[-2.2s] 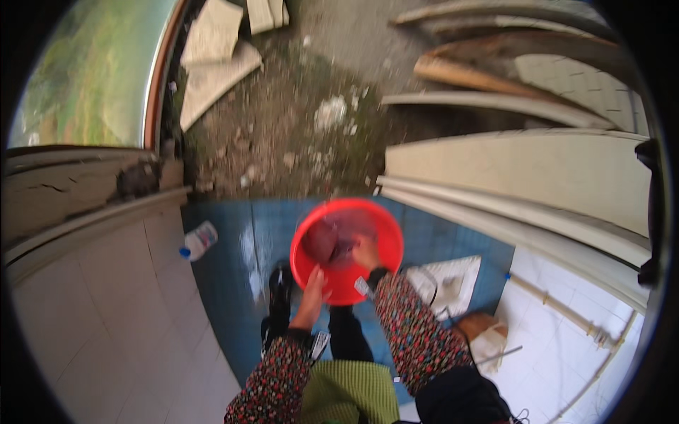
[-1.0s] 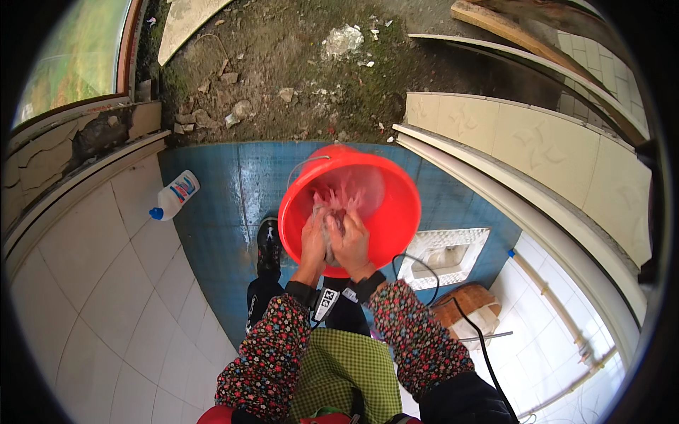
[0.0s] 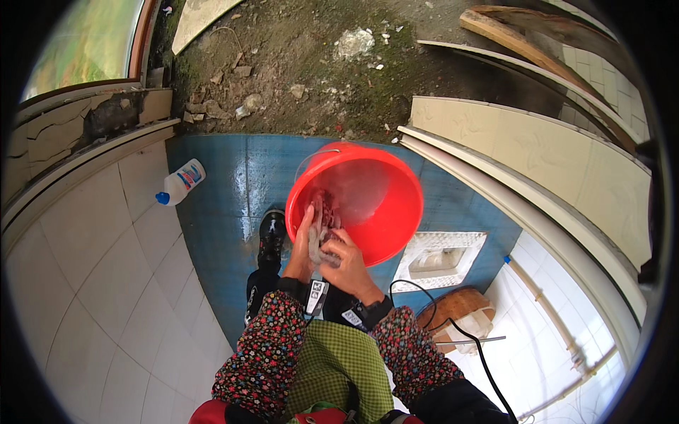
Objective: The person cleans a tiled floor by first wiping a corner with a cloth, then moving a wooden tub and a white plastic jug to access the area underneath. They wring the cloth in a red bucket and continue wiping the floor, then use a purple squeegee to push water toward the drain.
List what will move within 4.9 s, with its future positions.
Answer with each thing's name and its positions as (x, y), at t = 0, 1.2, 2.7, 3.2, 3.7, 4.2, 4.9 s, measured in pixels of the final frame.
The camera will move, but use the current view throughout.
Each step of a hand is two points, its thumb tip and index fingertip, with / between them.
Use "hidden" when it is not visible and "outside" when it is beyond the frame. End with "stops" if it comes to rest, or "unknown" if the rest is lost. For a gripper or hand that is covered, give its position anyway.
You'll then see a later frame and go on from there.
maroon and grey cloth: (324, 229) (342, 187) (593, 377) (600, 389) (609, 363) (609, 328) (467, 422)
left hand: (310, 208)/(331, 204) (314, 223)/(311, 221) (605, 380)/(604, 374) unknown
right hand: (320, 263)/(322, 251) (336, 215)/(339, 205) (590, 372)/(597, 366) (596, 395)/(603, 387) (612, 361)/(615, 355) (611, 335)/(611, 326) outside/(463, 418)

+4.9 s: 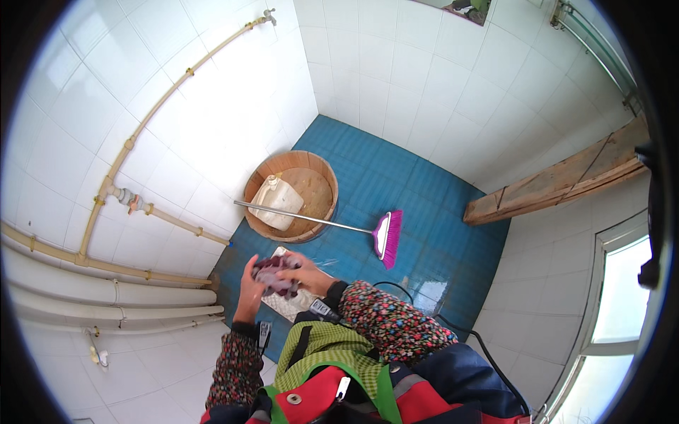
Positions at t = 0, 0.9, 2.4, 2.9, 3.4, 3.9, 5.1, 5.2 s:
maroon and grey cloth: (275, 276) (317, 228) (439, 286) (316, 313) (263, 344) (255, 318) (274, 303) (273, 302)
purple broom with metal handle: (334, 225) (334, 225) (334, 225) (334, 225) (334, 225) (334, 225) (370, 194) (414, 172)
left hand: (270, 280)/(258, 257) (319, 239)/(315, 224) (447, 298)/(442, 286) (339, 315)/(327, 309) (285, 340)/(264, 338) (268, 326)/(264, 324) (273, 312)/(271, 314) (271, 308)/(267, 312)
right hand: (276, 274)/(280, 256) (317, 228)/(321, 219) (434, 281)/(435, 276) (306, 308)/(308, 301) (254, 343)/(251, 331) (293, 260)/(293, 254) (351, 185)/(348, 184) (384, 159)/(384, 161)

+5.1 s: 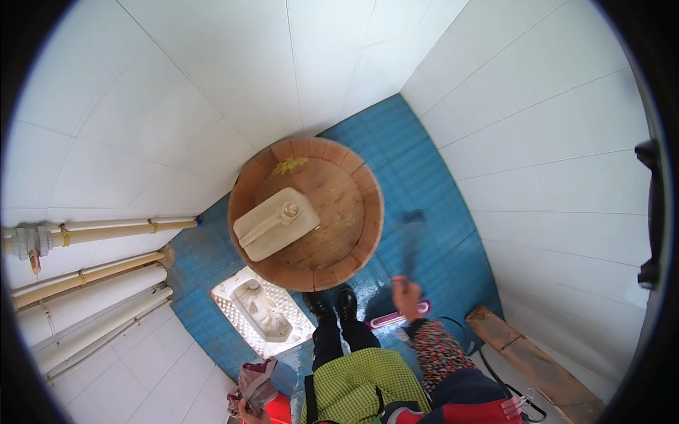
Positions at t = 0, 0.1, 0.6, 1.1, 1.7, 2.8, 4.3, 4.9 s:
maroon and grey cloth: (253, 387) (250, 380) (236, 363) (258, 397) (283, 423) outside hidden (504, 292)
purple broom with metal handle: (406, 281) (465, 291) (499, 279) (505, 242) (485, 228) (467, 422) (512, 213) (448, 339)
left hand: (250, 401)/(246, 397) (248, 392)/(241, 386) (229, 379)/(227, 371) (258, 411)/(252, 406) outside outside (566, 201)/(549, 157) (441, 319)/(444, 318)
right hand: (398, 285)/(396, 281) (453, 280)/(451, 280) (514, 266)/(512, 266) (522, 224)/(519, 228) (531, 189)/(534, 190) outside (525, 235)/(522, 209) (512, 295)/(503, 285)

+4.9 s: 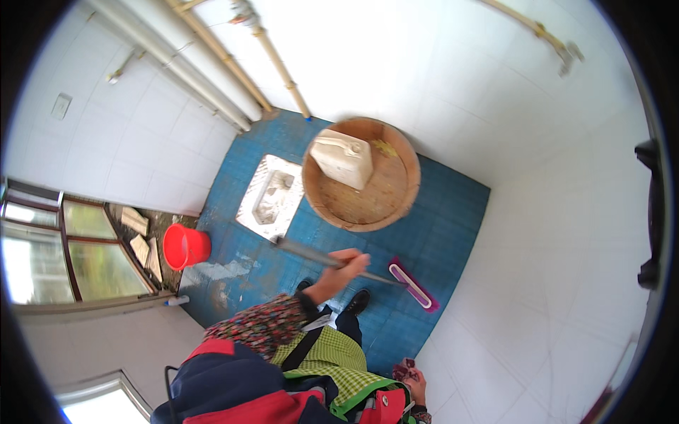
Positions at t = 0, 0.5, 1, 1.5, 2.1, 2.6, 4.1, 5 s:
maroon and grey cloth: (405, 371) (415, 328) (372, 328) (380, 338) (397, 315) (423, 278) (479, 165) (512, 182)
purple broom with metal handle: (355, 271) (238, 315) (244, 363) (263, 378) (247, 363) stops
left hand: (366, 259)/(367, 268) (208, 322)/(210, 321) (213, 403)/(215, 401) (237, 409)/(240, 406) (345, 321)/(345, 306) (422, 293)/(422, 268) (515, 208)/(508, 200) (489, 215)/(479, 212)
right hand: (407, 380)/(411, 367) (417, 334)/(413, 319) (375, 331)/(369, 317) (381, 339)/(379, 323) (406, 302)/(398, 294) (425, 276)/(424, 266) (475, 173)/(471, 170) (512, 190)/(507, 186)

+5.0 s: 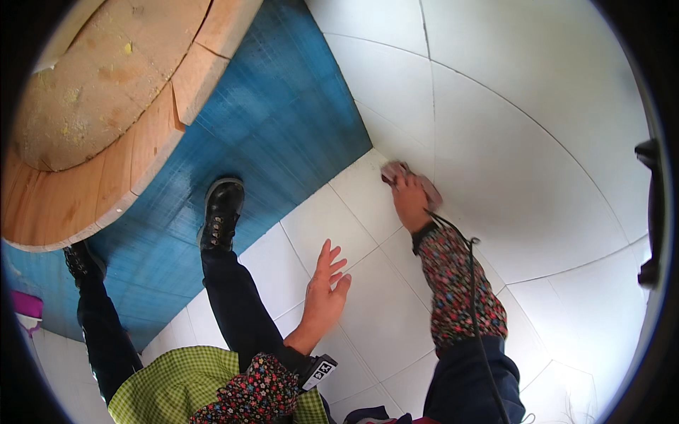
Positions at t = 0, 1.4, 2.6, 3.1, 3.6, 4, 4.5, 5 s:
maroon and grey cloth: (412, 183) (300, 226) (376, 201) (272, 308) (355, 155) (352, 145) (273, 31) (313, 91)
left hand: (346, 276)/(328, 240) (294, 249)/(287, 223) (255, 263)/(257, 252) (229, 268)/(234, 259) (216, 279)/(221, 274) (215, 270)/(219, 265) (216, 270)/(220, 266) (224, 270)/(229, 266)
right hand: (402, 194)/(399, 179) (290, 228)/(292, 218) (363, 222)/(361, 210) (258, 311)/(258, 301) (353, 179)/(368, 168) (335, 150)/(370, 145) (252, 78)/(276, 36) (312, 119)/(313, 86)

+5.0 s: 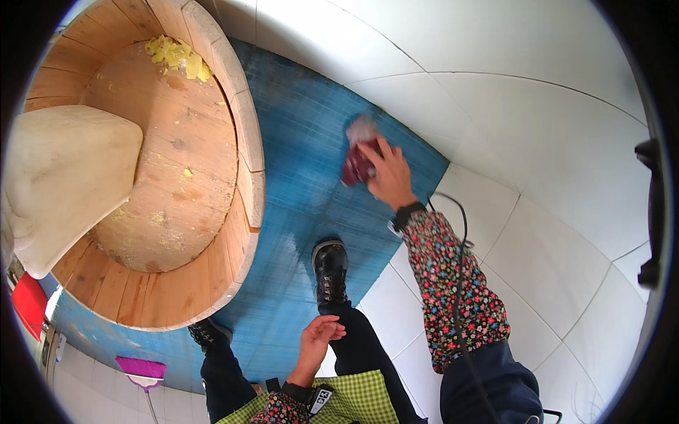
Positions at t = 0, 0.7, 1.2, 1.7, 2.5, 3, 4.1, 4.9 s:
maroon and grey cloth: (361, 152) (363, 180) (401, 222) (443, 177) (408, 252) (400, 245) (386, 258) (384, 228)
left hand: (333, 323)/(338, 318) (335, 328)/(339, 324) (300, 350)/(306, 344) (299, 350)/(303, 344) (294, 345)/(299, 339) (301, 343)/(305, 336) (300, 384)/(304, 378) (296, 393)/(301, 385)
right hand: (373, 174)/(358, 148) (381, 201)/(369, 177) (385, 248)/(407, 225) (451, 182)/(454, 168) (416, 246)/(415, 242) (398, 249)/(400, 241) (381, 283)/(388, 275) (370, 237)/(389, 216)

